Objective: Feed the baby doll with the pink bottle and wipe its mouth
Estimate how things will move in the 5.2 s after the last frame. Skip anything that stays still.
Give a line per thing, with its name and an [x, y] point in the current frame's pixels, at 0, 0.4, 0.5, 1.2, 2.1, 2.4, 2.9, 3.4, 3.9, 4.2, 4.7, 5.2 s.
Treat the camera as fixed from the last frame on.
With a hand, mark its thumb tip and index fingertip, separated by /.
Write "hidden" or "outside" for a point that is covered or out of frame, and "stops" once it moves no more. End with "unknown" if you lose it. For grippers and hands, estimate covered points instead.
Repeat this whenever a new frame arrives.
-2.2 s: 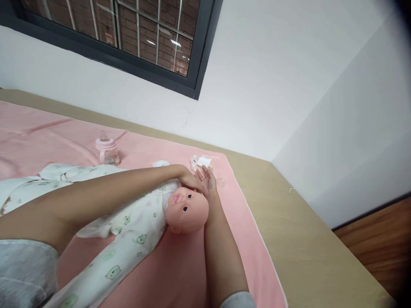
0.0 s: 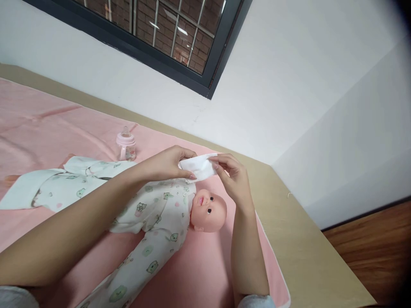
white wipe: [199, 167] [199, 168] [200, 166] [189, 191] [195, 202] [194, 199] [196, 192] [199, 190] stops
left hand: [197, 178]/[193, 172] [203, 173]/[204, 171] [204, 173]/[208, 169] [195, 191]/[185, 191] [193, 202]/[190, 200] [191, 199]/[188, 194] [192, 194]/[191, 193] [196, 191]/[193, 194] [197, 189]/[201, 191] [196, 190]/[202, 195] [195, 193]/[200, 199] [196, 191]/[198, 196]
right hand: [216, 165]/[209, 159] [213, 165]/[207, 161] [210, 166]/[206, 164] [215, 167]/[213, 165] [210, 179]/[210, 178] stops

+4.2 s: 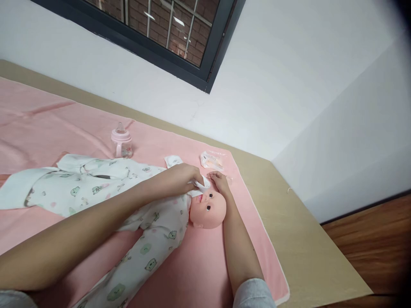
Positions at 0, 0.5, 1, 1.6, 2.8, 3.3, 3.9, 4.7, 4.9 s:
white wipe: [199, 187] [202, 189] [199, 188] [197, 194] [196, 189] [199, 185] [201, 192] [189, 160] [183, 160]
left hand: [194, 187]/[201, 192] [194, 190]/[199, 195] [195, 188]/[196, 193] [191, 197]/[187, 197] [193, 188]/[191, 192] [195, 183]/[200, 188] [196, 191]/[202, 196] [181, 163]/[191, 166] [177, 158]/[186, 161]
right hand: [210, 175]/[210, 174] [210, 175]/[210, 174] [210, 175]/[210, 174] [210, 175]/[210, 174] [211, 175]/[210, 174] [210, 175]/[210, 175] [211, 175]/[210, 174] [216, 164]/[212, 165] [209, 170]/[195, 173]

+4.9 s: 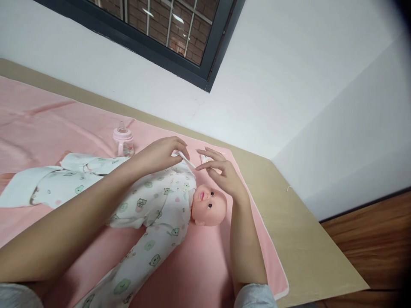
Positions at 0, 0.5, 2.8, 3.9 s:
pink baby bottle: [124, 141] [124, 141] [124, 140] [185, 149]
white wipe: [185, 159] [185, 162] [211, 158] [211, 158]
clear bottle cap: hidden hidden [229, 177] [229, 147]
left hand: [179, 157]/[188, 160] [177, 154]/[183, 153] [134, 141]/[127, 132] [184, 158]/[191, 133]
right hand: [210, 168]/[197, 172] [204, 169]/[191, 165] [225, 179]/[235, 173] [223, 153]/[238, 137]

